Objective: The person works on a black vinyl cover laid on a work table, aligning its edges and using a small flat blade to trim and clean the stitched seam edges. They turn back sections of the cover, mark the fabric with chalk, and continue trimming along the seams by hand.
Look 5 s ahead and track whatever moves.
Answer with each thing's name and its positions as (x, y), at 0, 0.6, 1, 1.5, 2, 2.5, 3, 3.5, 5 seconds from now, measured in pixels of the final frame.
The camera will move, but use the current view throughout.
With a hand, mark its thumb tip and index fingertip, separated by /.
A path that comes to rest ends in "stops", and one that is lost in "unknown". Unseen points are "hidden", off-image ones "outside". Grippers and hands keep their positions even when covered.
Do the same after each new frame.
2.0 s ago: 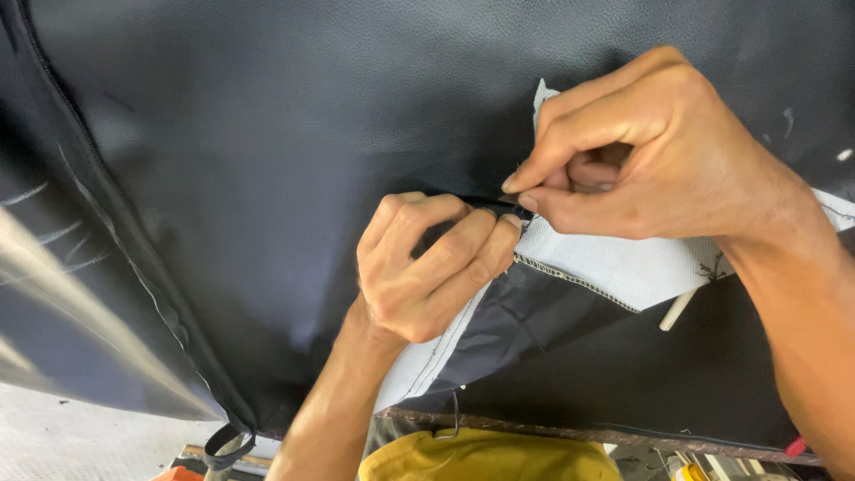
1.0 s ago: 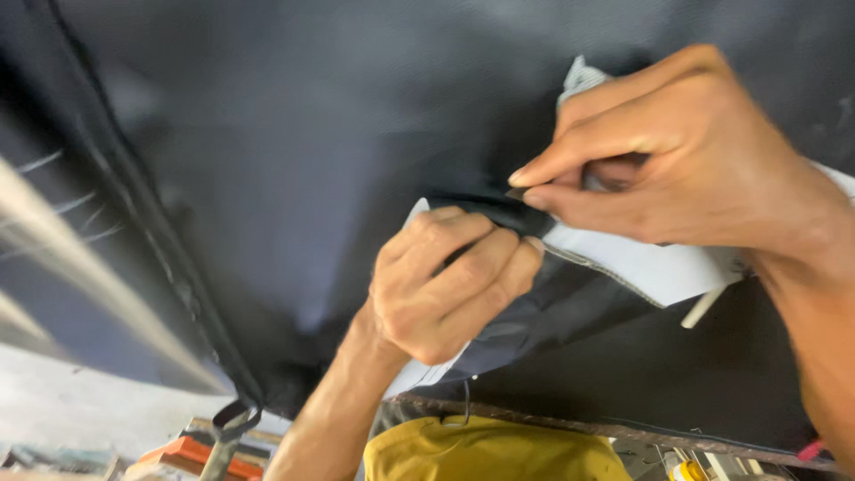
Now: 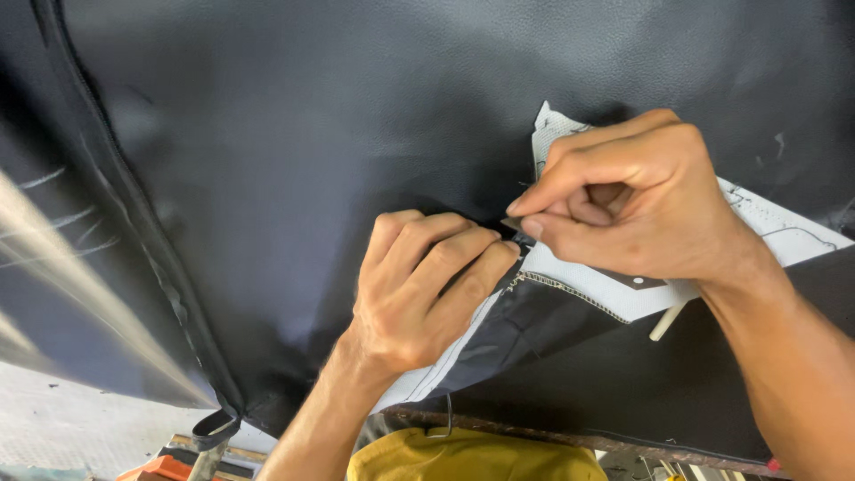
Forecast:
black vinyl cover with white backing: (367, 167) (364, 176) (368, 174) (374, 176) (369, 181) (370, 183) (370, 189) (369, 169) (365, 184)
small flat metal blade: (588, 261) (582, 269) (584, 270) (577, 267) (496, 239) (506, 247) (584, 266) (592, 276) (565, 286)
left hand: (507, 259)/(508, 243) (501, 272)/(508, 251) (504, 276)/(508, 251) (510, 275)/(505, 259) (503, 280)/(505, 260) (510, 282)/(505, 262) (484, 297)/(488, 274) (493, 271)/(511, 227) (488, 276)/(497, 263)
right hand: (535, 223)/(526, 210) (521, 233)/(512, 223) (526, 237)/(516, 225) (520, 239)/(507, 222) (517, 244)/(505, 227) (524, 251)/(509, 234) (535, 234)/(527, 209) (553, 227)/(548, 208) (519, 251)/(506, 231)

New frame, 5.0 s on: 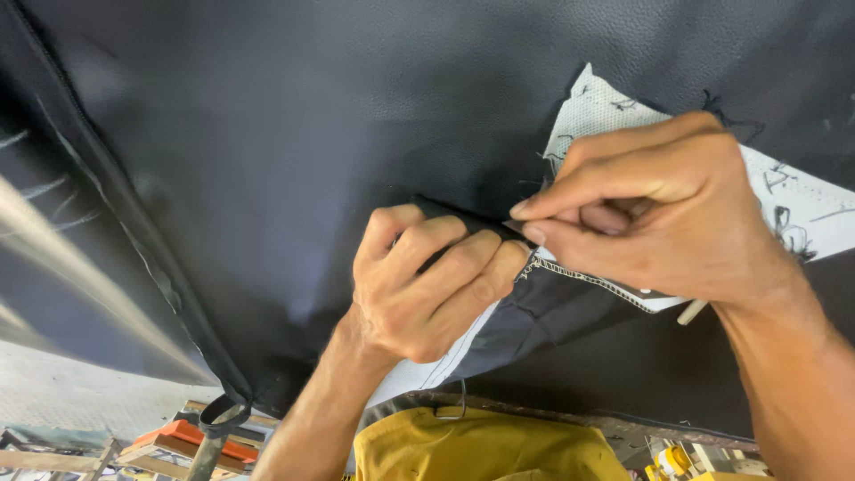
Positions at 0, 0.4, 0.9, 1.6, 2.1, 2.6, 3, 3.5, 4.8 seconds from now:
black vinyl cover with white backing: (367, 154) (372, 154) (377, 159) (377, 168) (378, 153) (367, 165) (375, 174) (371, 185) (366, 194)
small flat metal blade: (594, 270) (504, 221) (513, 240) (506, 244) (592, 243) (599, 285) (596, 289) (583, 296) (590, 278)
left hand: (507, 257)/(518, 243) (505, 263)/(510, 255) (497, 281)/(517, 255) (501, 283)/(514, 260) (500, 271)/(520, 235) (503, 286)/(507, 261) (499, 291)/(507, 270) (484, 318)/(490, 291) (471, 330)/(461, 315)
right hand: (541, 230)/(529, 208) (525, 226)/(515, 204) (533, 243)/(518, 230) (531, 251)/(513, 230) (572, 208)/(558, 174) (538, 241)/(514, 232) (531, 252)/(513, 245) (527, 259)/(507, 249) (553, 228)/(540, 203)

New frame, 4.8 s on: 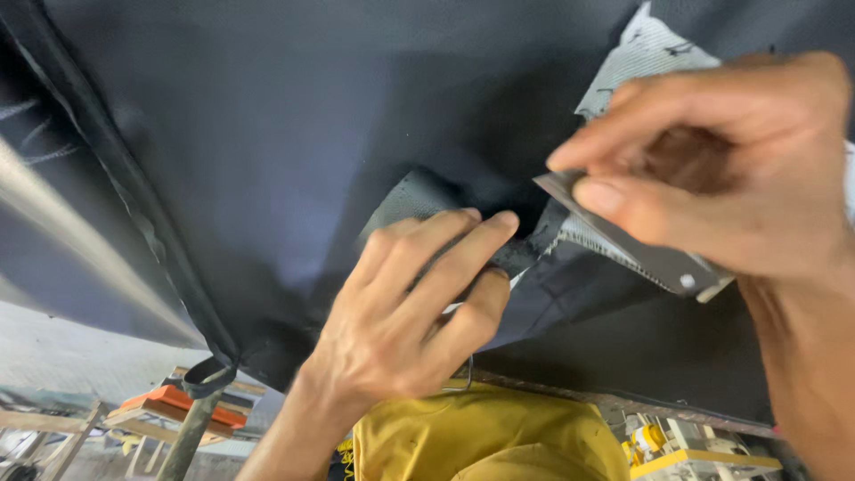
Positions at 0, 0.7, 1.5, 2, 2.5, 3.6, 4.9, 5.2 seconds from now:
black vinyl cover with white backing: (381, 134) (381, 141) (365, 146) (366, 140) (394, 192) (273, 5) (264, 83) (264, 83)
small flat metal blade: (628, 242) (604, 282) (575, 281) (708, 275) (743, 391) (634, 385) (633, 403) (637, 401)
left hand: (490, 295)/(483, 276) (496, 289)/(513, 252) (483, 306)/(501, 270) (471, 280)/(491, 243) (545, 401)/(571, 386) (412, 314)/(380, 253) (333, 266)/(306, 280) (332, 262)/(308, 276)
right hand: (588, 185)/(578, 155) (538, 237)/(525, 218) (527, 236)/(509, 215) (691, 200)/(665, 176) (753, 365)/(741, 342) (585, 389)/(616, 355) (638, 385)/(675, 385) (637, 385)/(675, 383)

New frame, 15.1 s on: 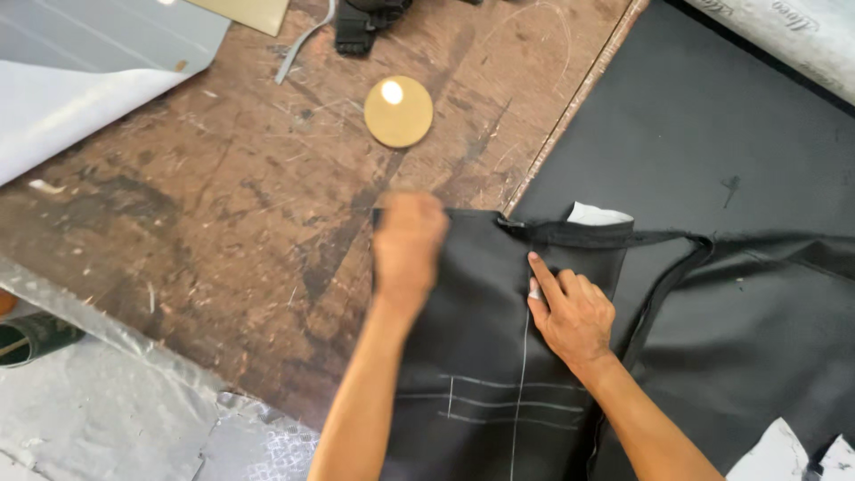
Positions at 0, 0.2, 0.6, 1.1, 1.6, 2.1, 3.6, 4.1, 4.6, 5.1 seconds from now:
black vinyl cover with white backing: (641, 367) (630, 347) (625, 340) (615, 347) (618, 345) (616, 346) (623, 349) (625, 349) (626, 344) (628, 338)
left hand: (432, 211)/(429, 204) (399, 191)/(392, 179) (423, 185)/(425, 181) (447, 212)/(447, 206) (433, 217)/(428, 202) (433, 211)/(429, 200) (519, 230)/(527, 208) (513, 232)/(516, 223) (505, 242)/(515, 226) (520, 217)/(514, 197)

